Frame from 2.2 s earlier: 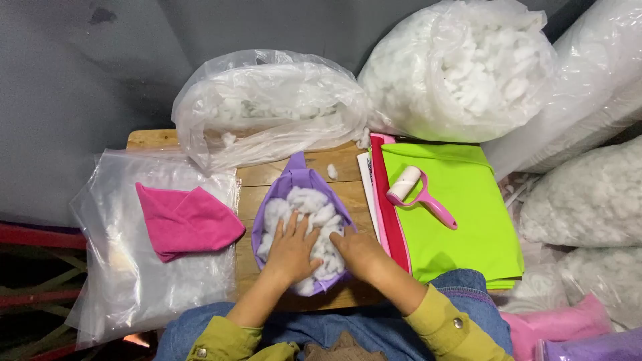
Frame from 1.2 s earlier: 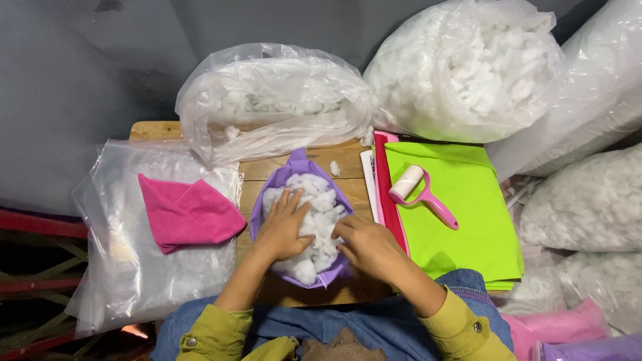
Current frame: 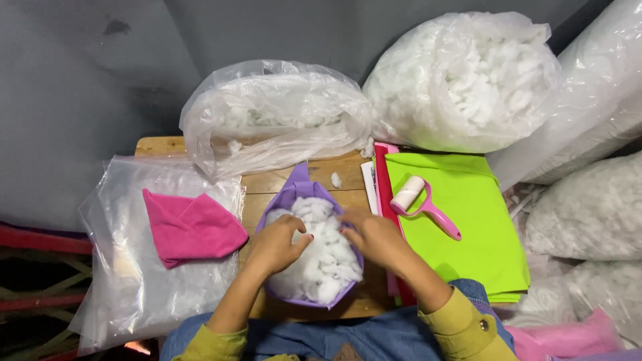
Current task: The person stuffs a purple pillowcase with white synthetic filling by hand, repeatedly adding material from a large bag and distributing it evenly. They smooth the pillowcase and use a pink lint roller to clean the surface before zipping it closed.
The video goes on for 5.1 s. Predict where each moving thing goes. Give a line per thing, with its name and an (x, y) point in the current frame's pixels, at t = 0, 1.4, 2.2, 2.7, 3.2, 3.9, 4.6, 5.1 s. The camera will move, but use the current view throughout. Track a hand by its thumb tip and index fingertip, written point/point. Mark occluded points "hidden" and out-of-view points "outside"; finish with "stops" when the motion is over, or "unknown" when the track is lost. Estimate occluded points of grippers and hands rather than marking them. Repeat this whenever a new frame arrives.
purple pillowcase: (310, 241) (299, 218) (304, 223) (298, 227) (312, 223) (333, 197) (323, 200) (325, 207)
left hand: (307, 240)/(304, 234) (300, 229)/(299, 208) (308, 264)/(318, 212) (309, 228)/(319, 207) (256, 204)/(257, 203) (248, 188)/(254, 179) (223, 183)/(231, 177) (224, 183)/(231, 178)
right hand: (346, 233)/(340, 222) (319, 241)/(308, 218) (334, 257)/(330, 242) (323, 245)/(317, 240) (371, 233)/(374, 236) (425, 191)/(424, 193) (428, 190)/(422, 197) (418, 214)/(423, 226)

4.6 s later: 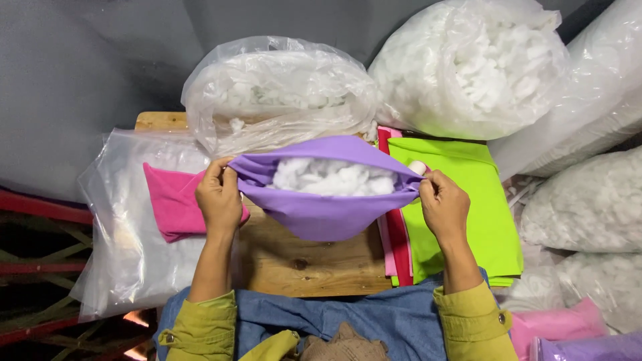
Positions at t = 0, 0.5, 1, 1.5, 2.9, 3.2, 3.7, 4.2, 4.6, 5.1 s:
purple pillowcase: (326, 189) (327, 195) (324, 219) (342, 202) (343, 214) (342, 202) (326, 191) (328, 207) (323, 198) (325, 195)
left hand: (230, 168)/(238, 163) (230, 169)/(237, 164) (278, 173)/(285, 170) (307, 212)/(294, 226) (302, 233)/(276, 248) (288, 215)/(287, 225) (242, 175)/(250, 174) (246, 171)/(253, 170) (281, 194)/(267, 205) (262, 192)/(268, 202)
right hand: (427, 182)/(421, 189) (417, 205)/(421, 216) (357, 197)/(358, 187) (382, 182)/(389, 168) (389, 191)/(402, 179) (396, 175)/(400, 171) (403, 190)/(406, 200) (408, 216)/(420, 230) (373, 205)/(378, 194) (392, 200)/(397, 204)

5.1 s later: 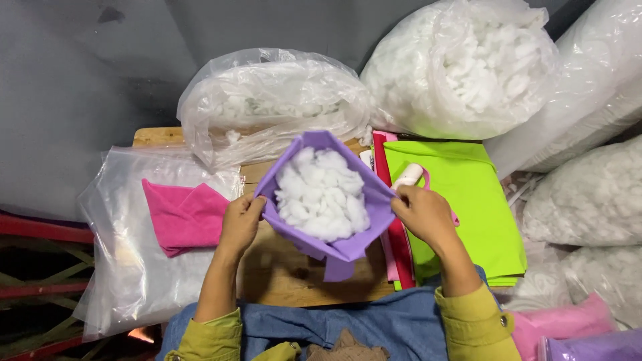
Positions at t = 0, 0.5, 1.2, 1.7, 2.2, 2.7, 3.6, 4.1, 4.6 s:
purple pillowcase: (325, 201) (329, 211) (338, 227) (331, 202) (334, 196) (339, 192) (333, 206) (338, 206) (333, 214)
left hand: (263, 200)/(269, 209) (298, 236)/(291, 245) (296, 264)/(280, 264) (254, 181)/(259, 178) (264, 186)/(268, 179) (269, 201)/(274, 187) (294, 212)/(284, 176) (279, 209)/(281, 165) (314, 230)/(305, 242)
right hand: (393, 203)/(398, 207) (369, 200)/(375, 198) (387, 201)/(388, 179) (405, 189)/(404, 200) (400, 182)/(391, 176) (409, 199)/(402, 182) (371, 202)/(380, 164) (396, 182)/(389, 184) (365, 193)/(368, 182)

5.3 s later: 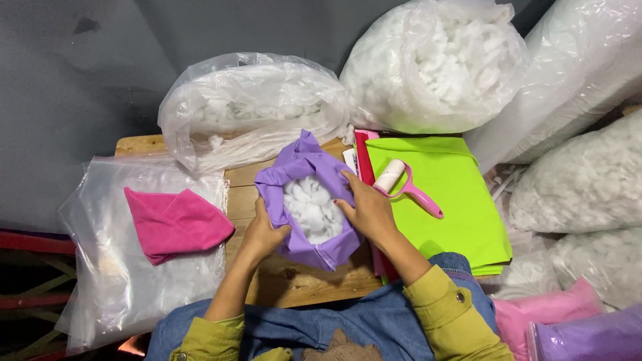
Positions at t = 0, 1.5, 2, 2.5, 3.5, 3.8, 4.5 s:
left hand: (291, 229)/(268, 201) (296, 253)/(290, 253) (247, 215)/(242, 193) (261, 205)/(257, 197) (297, 201)/(300, 176) (281, 205)/(282, 182) (314, 215)/(304, 196)
right hand: (340, 205)/(344, 172) (349, 189)/(347, 179) (378, 184)/(361, 184) (382, 207)/(372, 170) (306, 214)/(302, 195) (354, 217)/(350, 211) (324, 211)/(322, 187)

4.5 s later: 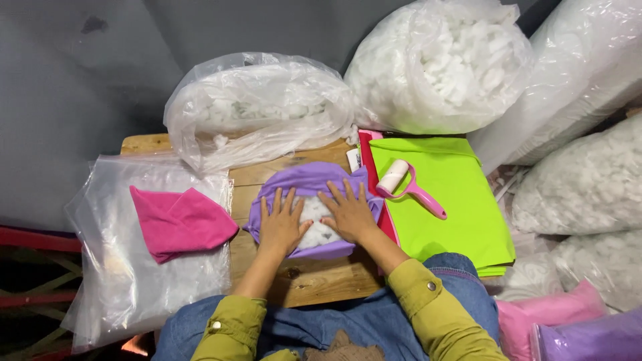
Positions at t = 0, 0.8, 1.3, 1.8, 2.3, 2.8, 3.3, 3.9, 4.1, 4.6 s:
purple pillowcase: (314, 209) (310, 209) (310, 209) (310, 209) (315, 229) (302, 228) (310, 226) stops
handful of white filling: hidden hidden (450, 76) (328, 200) hidden hidden hidden hidden hidden hidden
left hand: (311, 222)/(301, 203) (436, 71)/(440, 59) (433, 75)/(433, 74) (302, 207)/(299, 205) (314, 261)/(316, 229) (309, 225)/(307, 213) (301, 216)/(297, 201) (407, 170)/(423, 131) (440, 110)/(465, 71) (455, 66)/(458, 73)
right hand: (321, 218)/(319, 194) (439, 89)/(468, 35) (468, 79)/(463, 69) (355, 192)/(348, 183) (330, 249)/(318, 232) (338, 210)/(332, 193) (324, 230)/(319, 223) (444, 137)/(448, 114) (452, 110)/(467, 67) (487, 81)/(486, 69)

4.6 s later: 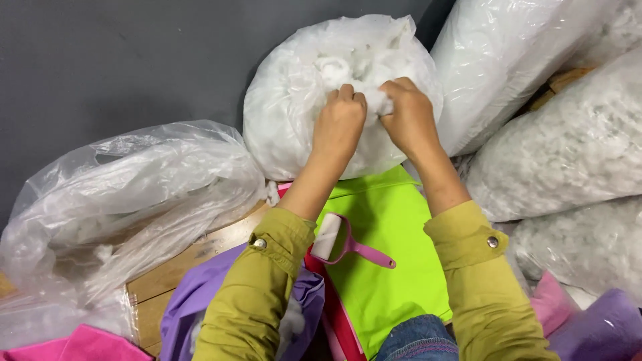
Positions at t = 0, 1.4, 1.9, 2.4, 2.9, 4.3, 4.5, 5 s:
purple pillowcase: (241, 311) (232, 311) (244, 299) (245, 299) (248, 295) (217, 293) (207, 310) (228, 294)
handful of white filling: (373, 100) (235, 300) hidden hidden hidden hidden hidden hidden
left hand: (347, 101)/(352, 107) (229, 310)/(232, 293) (253, 334)/(232, 291) (240, 308)/(241, 282) (250, 328)/(238, 283) (93, 322)/(111, 335) (55, 343)/(81, 344) (131, 315)/(133, 317)
right hand: (386, 110)/(380, 98) (244, 325)/(227, 291) (266, 296)/(255, 278) (248, 315)/(230, 293) (263, 300)/(248, 278) (306, 245)/(313, 250) (312, 239)/(317, 251) (303, 246)/(303, 250)

